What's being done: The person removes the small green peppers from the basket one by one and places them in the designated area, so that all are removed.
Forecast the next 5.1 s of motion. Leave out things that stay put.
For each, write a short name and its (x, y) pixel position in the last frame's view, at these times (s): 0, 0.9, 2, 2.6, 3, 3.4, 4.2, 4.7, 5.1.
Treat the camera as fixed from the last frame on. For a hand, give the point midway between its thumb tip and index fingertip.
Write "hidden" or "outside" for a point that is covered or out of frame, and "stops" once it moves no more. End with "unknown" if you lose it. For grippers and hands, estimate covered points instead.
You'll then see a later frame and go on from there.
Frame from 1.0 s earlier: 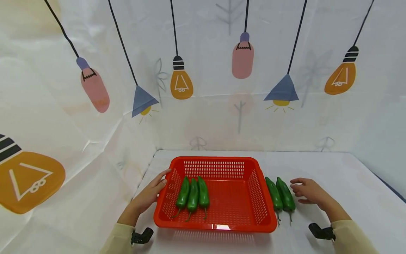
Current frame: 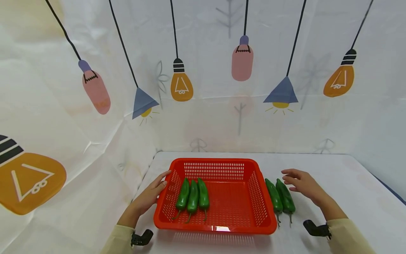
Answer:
right hand: (285, 178) (274, 167) (252, 160) (238, 161) (228, 164) (224, 167) (212, 176) (208, 181) (207, 184)

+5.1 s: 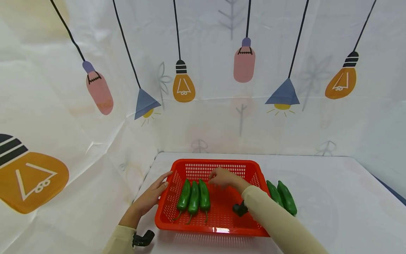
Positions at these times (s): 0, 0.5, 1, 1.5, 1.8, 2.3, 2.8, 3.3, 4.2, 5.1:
small green pepper: (204, 196) (204, 196) (204, 196) (205, 196) (207, 195) (210, 194) (212, 191) (215, 189) (219, 185) (228, 183)
right hand: (209, 185) (206, 189) (205, 190) (205, 192) (207, 190) (209, 188) (212, 185) (215, 183) (219, 180) (227, 176)

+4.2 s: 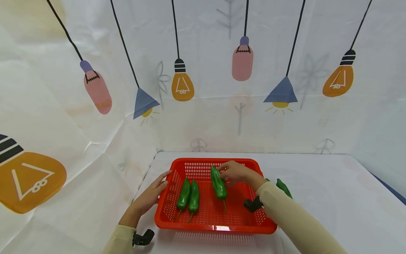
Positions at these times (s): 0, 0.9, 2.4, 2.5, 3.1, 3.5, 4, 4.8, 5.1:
small green pepper: (218, 183) (227, 181) (248, 178) (250, 178) (259, 178) (265, 180) (271, 181) (283, 183) (287, 186)
right hand: (218, 178) (226, 174) (248, 171) (251, 170) (260, 170) (267, 172) (274, 173) (287, 176) (292, 179)

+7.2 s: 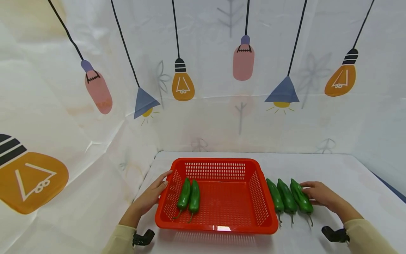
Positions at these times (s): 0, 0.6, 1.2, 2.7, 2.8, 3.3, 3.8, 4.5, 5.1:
right hand: (305, 191) (304, 194) (305, 193) (290, 176) (289, 175) (282, 173) (279, 169) (272, 165) (262, 161)

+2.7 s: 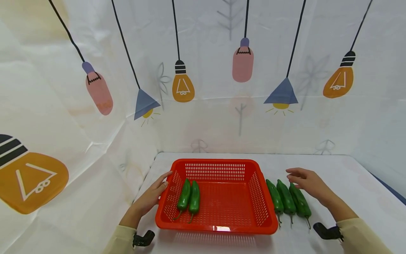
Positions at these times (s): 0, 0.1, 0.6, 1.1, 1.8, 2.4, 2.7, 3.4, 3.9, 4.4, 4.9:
right hand: (290, 176) (288, 175) (282, 173) (279, 170) (272, 165) (262, 162) (256, 161) (241, 161) (231, 164) (223, 166) (217, 171)

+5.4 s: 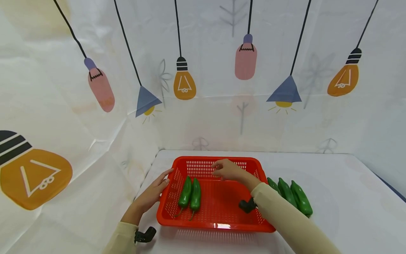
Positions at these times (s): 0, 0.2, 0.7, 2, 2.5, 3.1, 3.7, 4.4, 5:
small green pepper: (196, 194) (196, 194) (196, 194) (196, 195) (197, 194) (200, 192) (202, 189) (208, 185) (216, 181)
right hand: (212, 174) (210, 175) (206, 181) (197, 190) (197, 190) (199, 186) (200, 183) (206, 179) (215, 174)

